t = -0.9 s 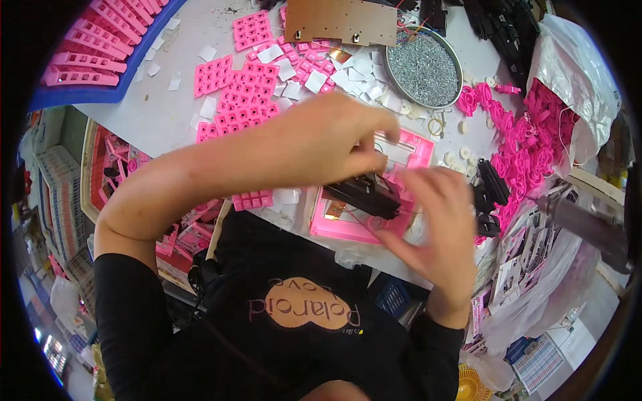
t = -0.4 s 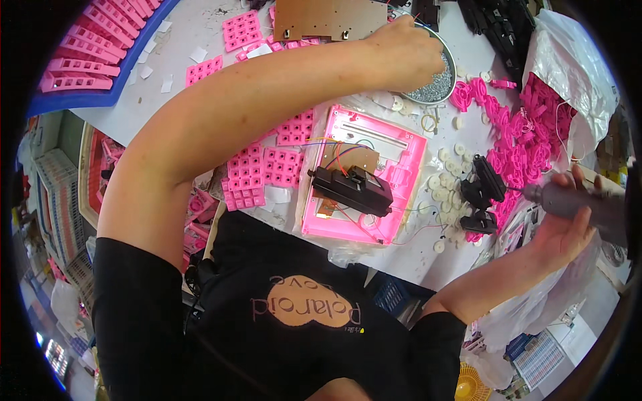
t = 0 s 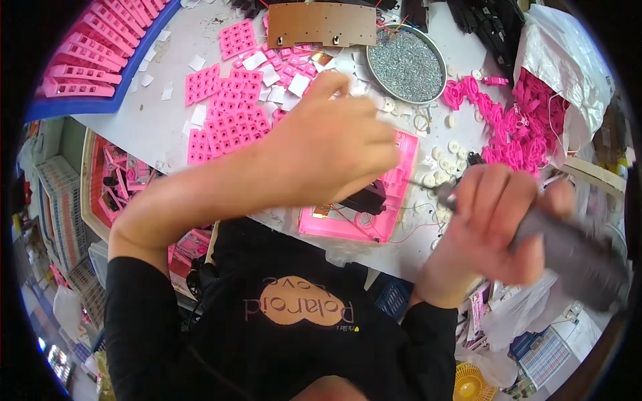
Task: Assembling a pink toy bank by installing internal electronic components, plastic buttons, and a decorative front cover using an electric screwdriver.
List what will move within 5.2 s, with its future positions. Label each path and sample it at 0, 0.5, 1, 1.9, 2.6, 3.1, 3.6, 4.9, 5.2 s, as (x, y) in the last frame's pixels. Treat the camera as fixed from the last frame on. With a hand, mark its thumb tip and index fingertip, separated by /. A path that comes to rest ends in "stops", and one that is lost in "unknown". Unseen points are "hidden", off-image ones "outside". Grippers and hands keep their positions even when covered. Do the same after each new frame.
pink toy bank panel with circuit board: (376, 206) (371, 175) (364, 172) (353, 170) (354, 182) (360, 186) (369, 184) (368, 186) (382, 193)
black plastic feeder mechanism: (363, 198) (367, 196) (350, 191) (363, 192) (374, 137) (371, 131) (375, 132) (386, 136) (382, 134)
gray electric screwdriver: (542, 241) (507, 300) (488, 271) (601, 189) (601, 189) (601, 189) (565, 211) (521, 153) (535, 94)
left hand: (370, 163)/(378, 159) (349, 206)/(356, 195) (331, 208)/(340, 172) (333, 209)/(343, 180) (344, 192)/(354, 135) (333, 173)/(345, 139) (419, 64)/(415, 63) (367, 151)/(373, 130) (369, 148)/(382, 126)
right hand: (530, 257)/(559, 190) (458, 330)/(503, 270) (414, 272)/(441, 213) (374, 232)/(401, 134) (398, 143)/(419, 121) (387, 150)/(391, 128) unknown

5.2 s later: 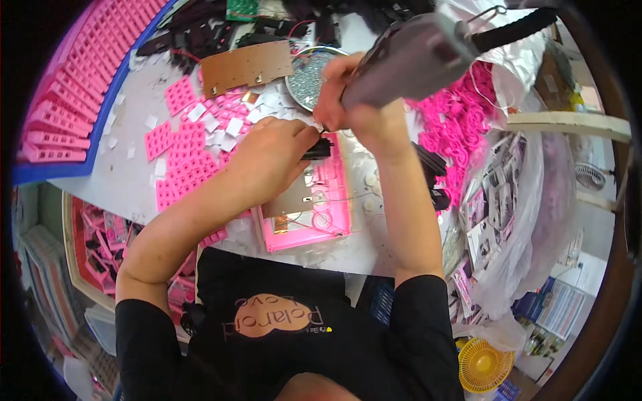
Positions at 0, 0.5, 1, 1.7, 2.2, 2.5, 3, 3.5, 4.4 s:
pink toy bank panel with circuit board: (306, 195) (140, 294) hidden hidden hidden hidden hidden hidden hidden
black plastic feeder mechanism: (317, 149) (129, 267) hidden hidden hidden hidden hidden hidden hidden
gray electric screwdriver: (401, 65) (528, 113) stops
pink front panel with cutouts: hidden hidden hidden hidden hidden (311, 154) (256, 162) (246, 161) (323, 137)
Hello Kitty decorative cover card: hidden hidden hidden hidden hidden hidden hidden (527, 191) (270, 174)
left hand: (302, 165)/(308, 142) (121, 293)/(119, 263) (308, 250)/(314, 217) unknown
right hand: (344, 96)/(324, 76) (447, 92)/(449, 86) (329, 190)/(328, 182) (348, 191)/(344, 182) (330, 210)/(331, 181) (341, 189)/(328, 141) (483, 195)/(486, 187) (539, 202)/(546, 199) (306, 204)/(313, 154)

